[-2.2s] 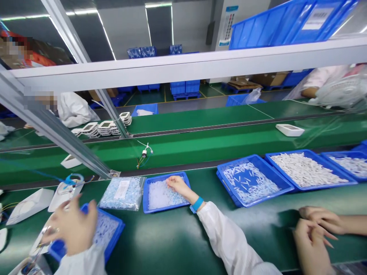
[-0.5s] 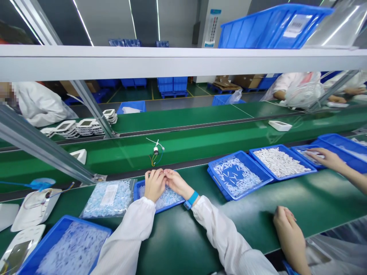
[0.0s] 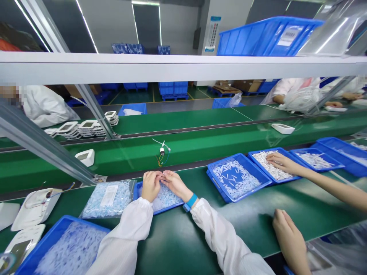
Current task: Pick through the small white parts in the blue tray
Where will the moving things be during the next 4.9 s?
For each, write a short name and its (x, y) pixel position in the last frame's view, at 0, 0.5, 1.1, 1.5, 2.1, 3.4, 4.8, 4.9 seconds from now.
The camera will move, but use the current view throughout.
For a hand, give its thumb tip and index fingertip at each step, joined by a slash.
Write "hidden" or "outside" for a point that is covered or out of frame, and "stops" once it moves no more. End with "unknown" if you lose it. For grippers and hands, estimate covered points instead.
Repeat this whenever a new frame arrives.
right hand: (165, 174)/(165, 173) (164, 176)/(163, 175) (163, 177)/(162, 176) (164, 175)/(163, 175) (162, 174)/(165, 181) (343, 218)/(322, 209) (163, 179)/(165, 185) (163, 179)/(164, 184)

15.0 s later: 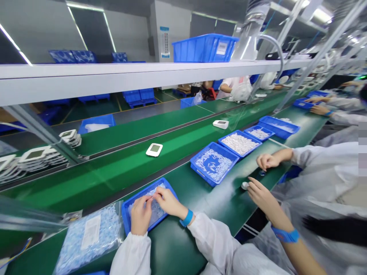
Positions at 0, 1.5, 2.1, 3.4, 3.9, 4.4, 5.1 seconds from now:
right hand: (157, 194)/(159, 201) (156, 202)/(158, 205) (152, 194)/(158, 201) unknown

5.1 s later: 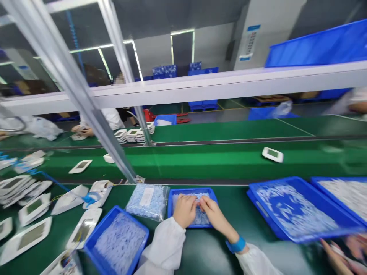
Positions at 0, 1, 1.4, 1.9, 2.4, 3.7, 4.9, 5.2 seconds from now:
left hand: (195, 201)/(198, 204) (193, 204)/(197, 210) (194, 202)/(198, 209) (196, 200)/(199, 199) (195, 200)/(198, 201) (193, 204)/(199, 209) (191, 203)/(192, 198) (189, 203)/(192, 199)
right hand: (200, 199)/(202, 209) (199, 199)/(202, 210) (200, 197)/(202, 208) (200, 198)/(199, 204) (200, 198)/(198, 201) (200, 199)/(201, 208) (200, 205)/(196, 207) (195, 201)/(191, 202)

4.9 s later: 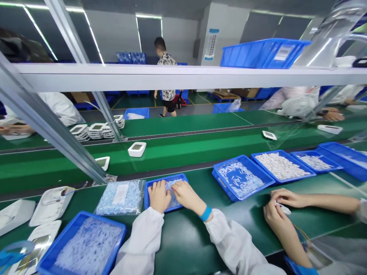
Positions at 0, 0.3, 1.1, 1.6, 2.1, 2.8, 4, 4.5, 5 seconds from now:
white display front panel: (102, 163) (102, 163) (102, 163) (125, 161) (131, 159) (148, 157) hidden (3, 264) (3, 264)
left hand: (166, 190)/(168, 186) (165, 191)/(168, 186) (161, 177)/(161, 164) (139, 160)/(126, 151) (139, 161)/(123, 158) (148, 168)/(145, 151) unknown

